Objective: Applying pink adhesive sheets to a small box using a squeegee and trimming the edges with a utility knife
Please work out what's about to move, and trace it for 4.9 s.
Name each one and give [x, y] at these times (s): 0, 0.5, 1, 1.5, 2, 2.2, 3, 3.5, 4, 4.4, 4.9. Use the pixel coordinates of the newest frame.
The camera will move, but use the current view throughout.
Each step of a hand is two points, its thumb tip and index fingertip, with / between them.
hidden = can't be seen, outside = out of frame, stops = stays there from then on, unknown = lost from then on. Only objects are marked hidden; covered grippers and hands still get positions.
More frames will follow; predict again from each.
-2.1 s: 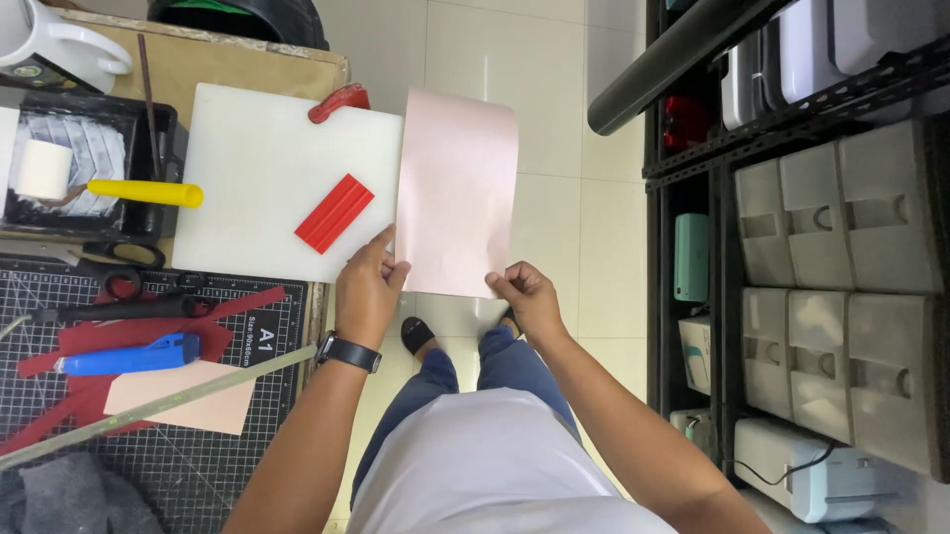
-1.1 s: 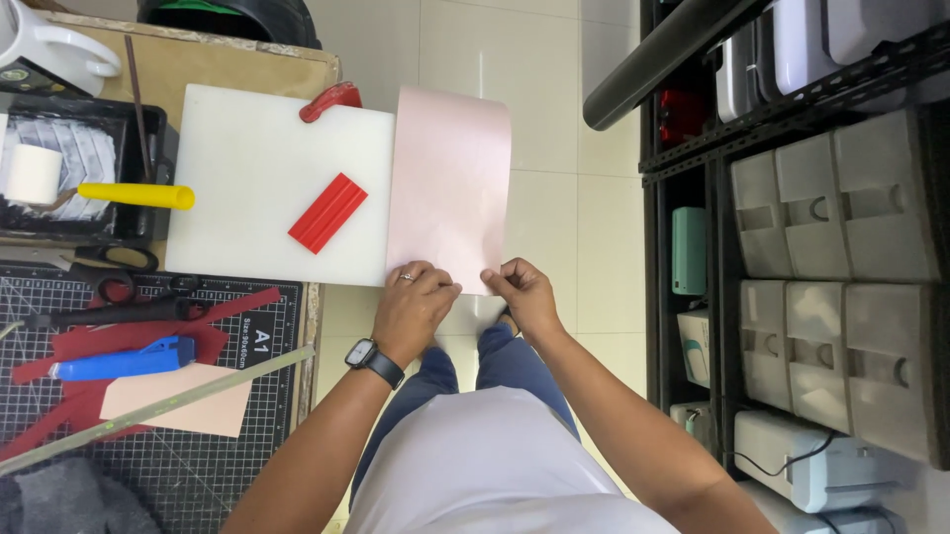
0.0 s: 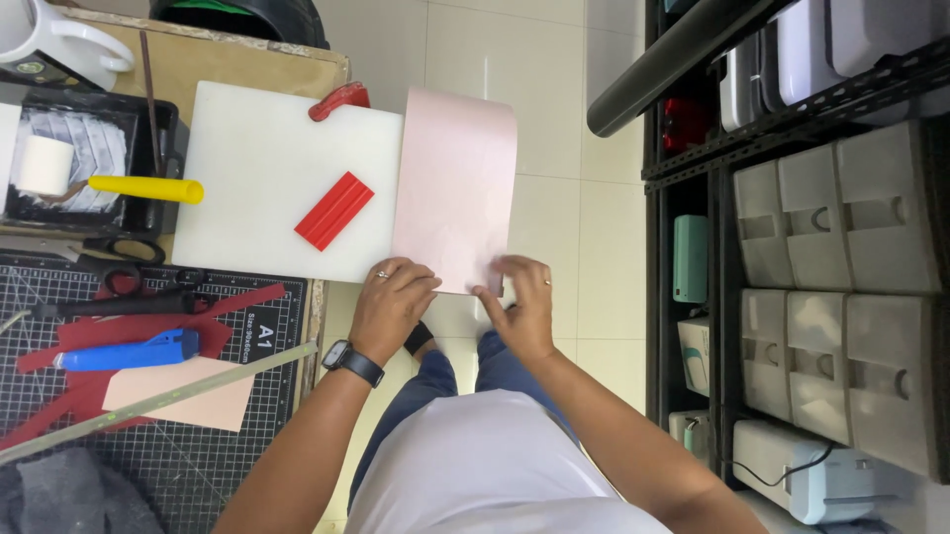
pink adhesive sheet on small box: [454, 193] [454, 192] [451, 183] [452, 191] [459, 201] [462, 202] [465, 204] [455, 207] [460, 203] [454, 204] [452, 218]
red plastic squeegee: [334, 211] [334, 211] [334, 211] [334, 211] [322, 217] [369, 237] [423, 280] [485, 297] [456, 295] [426, 289] [454, 126]
left hand: [439, 291]/[439, 284] [425, 293]/[425, 289] [479, 251]/[456, 204] [489, 249]/[444, 212] [459, 283]/[431, 295] [450, 291]/[433, 291] [462, 313]/[429, 292] [462, 316]/[423, 293] [464, 317]/[427, 292] [459, 317]/[428, 293] [448, 312]/[428, 292]
right hand: [475, 288]/[493, 267] [474, 296]/[475, 294] [473, 227]/[457, 205] [448, 124]/[442, 79] [345, 226]/[303, 208] [389, 232]/[351, 233] [433, 269]/[413, 276] [491, 280]/[480, 290] [466, 284]/[453, 286] [436, 274]/[420, 283] [470, 138]/[459, 106]

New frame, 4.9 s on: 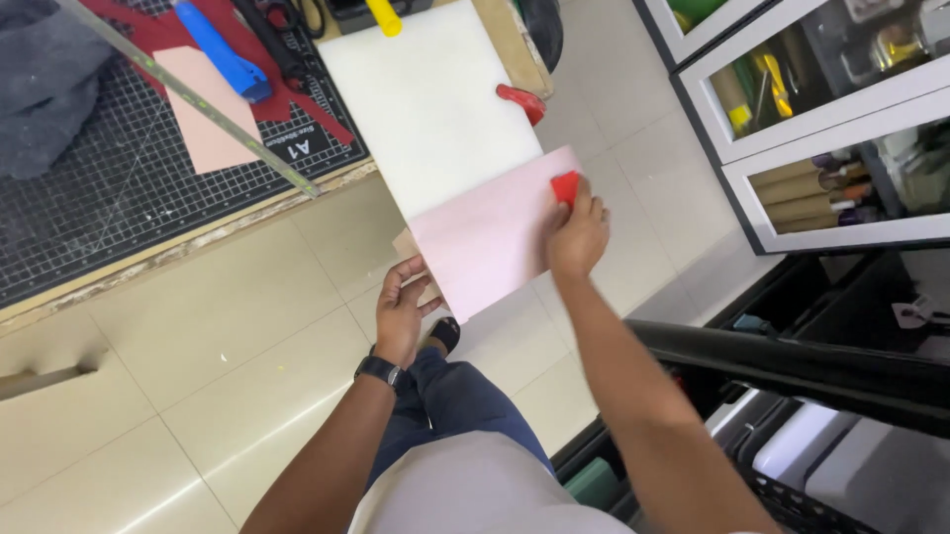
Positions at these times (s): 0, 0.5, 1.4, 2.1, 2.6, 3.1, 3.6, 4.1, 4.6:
red plastic squeegee: [566, 190] [509, 246] [445, 274] [536, 244] [567, 239] [557, 250] [552, 255] [481, 295] [537, 224]
left hand: [418, 283]/[423, 257] [433, 270]/[422, 257] [420, 263]/[420, 258] [447, 271]/[418, 259] [445, 273]/[416, 262] [446, 274]/[417, 263] [448, 272]/[419, 261] [445, 270]/[418, 259] [430, 264]/[418, 258]
right hand: [565, 208]/[583, 182] [515, 269]/[517, 268] [458, 303]/[445, 267] [537, 267]/[543, 239] [566, 259]/[577, 236] [558, 266]/[565, 247] [553, 273]/[558, 253] [483, 314]/[483, 287] [544, 247]/[543, 241]

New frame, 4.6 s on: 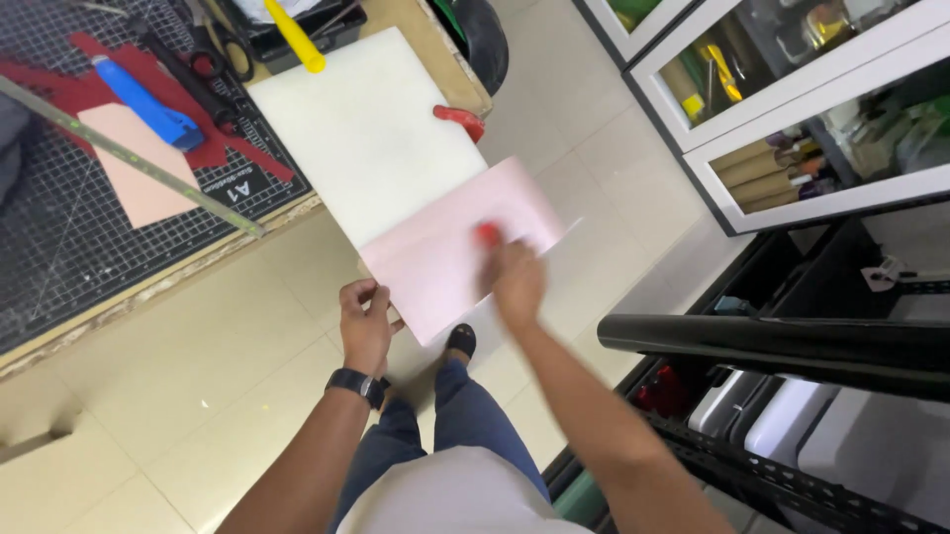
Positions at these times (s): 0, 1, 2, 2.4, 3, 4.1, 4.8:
red plastic squeegee: [488, 236] [380, 260] [403, 312] [407, 329] [417, 322] [414, 328] [402, 322]
left hand: [384, 288]/[373, 283] [375, 308]/[374, 283] stops
right hand: [499, 258]/[499, 251] [398, 281]/[386, 249] [421, 309]/[404, 306] [426, 326]/[411, 321] [434, 313]/[419, 314] [430, 317]/[416, 318] [421, 313]/[407, 312]

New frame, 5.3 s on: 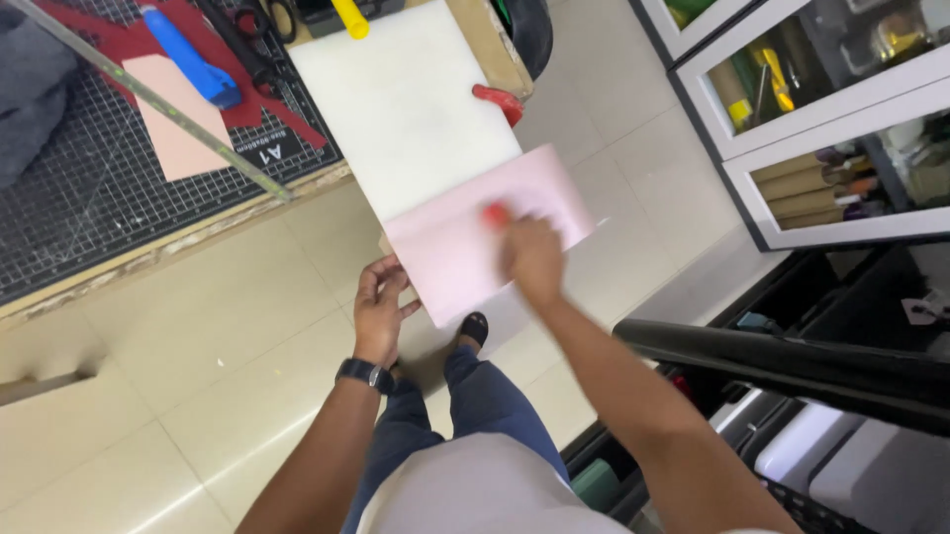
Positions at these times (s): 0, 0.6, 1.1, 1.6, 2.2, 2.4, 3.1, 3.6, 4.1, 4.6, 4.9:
red plastic squeegee: [496, 217] [527, 226] [576, 215] [542, 230] [495, 268] [551, 232] [557, 213] [450, 249] [546, 188] [411, 234] [483, 201]
left hand: [399, 276]/[397, 257] [419, 264]/[397, 252] [423, 270]/[395, 256] [423, 271]/[395, 256] [426, 269]/[398, 254] [422, 271]/[392, 256] [418, 269]/[393, 255] [413, 265]/[394, 255] [409, 267]/[393, 255] [400, 267]/[398, 255] [397, 267]/[397, 253]
right hand: [516, 263]/[512, 245] [531, 251]/[533, 230] [575, 235]/[588, 211] [541, 254]/[550, 230] [501, 289]/[499, 261] [554, 252]/[566, 226] [564, 217]/[572, 216] [459, 276]/[456, 237] [546, 208]/[562, 182] [420, 261]/[415, 223] [488, 233]/[494, 215]

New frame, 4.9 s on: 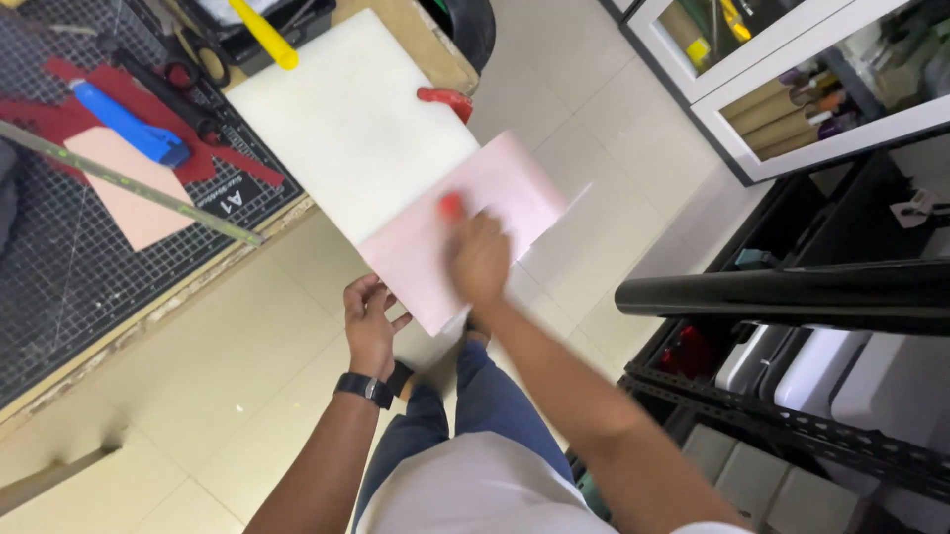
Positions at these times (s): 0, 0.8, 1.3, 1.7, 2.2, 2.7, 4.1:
pink adhesive sheet on small box: [460, 231] [463, 232] [457, 231] [455, 226] [466, 225] [453, 232] [445, 250]
red plastic squeegee: [451, 208] [371, 275] [540, 166] [548, 182] [541, 246] [567, 262] [536, 209]
left hand: [379, 291]/[377, 277] [369, 294]/[378, 279] [399, 289]/[377, 278] [399, 283]/[373, 278] [494, 241]/[515, 217] [497, 213]/[519, 194] [510, 174]/[510, 183]
right hand: [462, 238]/[464, 219] [392, 264]/[371, 264] [543, 185]/[553, 155] [550, 199]/[561, 173] [535, 256]/[541, 224] [575, 269]/[556, 248] [546, 208]/[540, 204]

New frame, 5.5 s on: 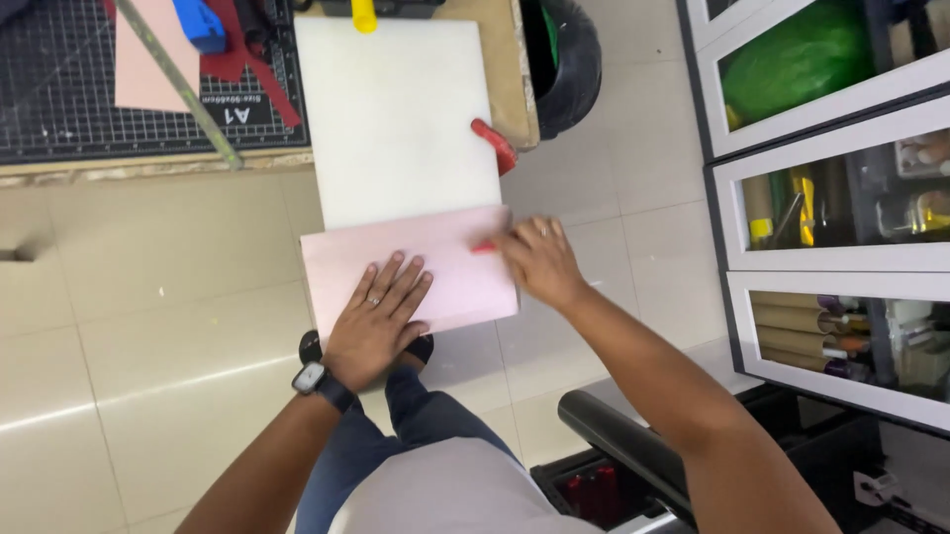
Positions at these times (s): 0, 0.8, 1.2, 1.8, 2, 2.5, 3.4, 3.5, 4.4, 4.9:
red plastic squeegee: [485, 246] [399, 234] [385, 234] [348, 266] [344, 264] [401, 233] [521, 281] [465, 292] [422, 308] [496, 303]
left hand: [431, 328]/[434, 276] [361, 303]/[293, 268] [379, 304]/[318, 269] [381, 305]/[322, 271] [377, 307]/[319, 272] [379, 308]/[322, 273] [405, 357]/[373, 266] [400, 340]/[396, 283] [393, 327]/[393, 284] [394, 323]/[392, 282]
right hand: [506, 252]/[496, 244] [417, 241]/[402, 228] [404, 243]/[391, 231] [367, 271]/[356, 263] [363, 271]/[351, 262] [416, 244]/[409, 227] [522, 298]/[539, 271] [466, 313]/[474, 286] [427, 331]/[426, 299] [490, 320]/[508, 303]

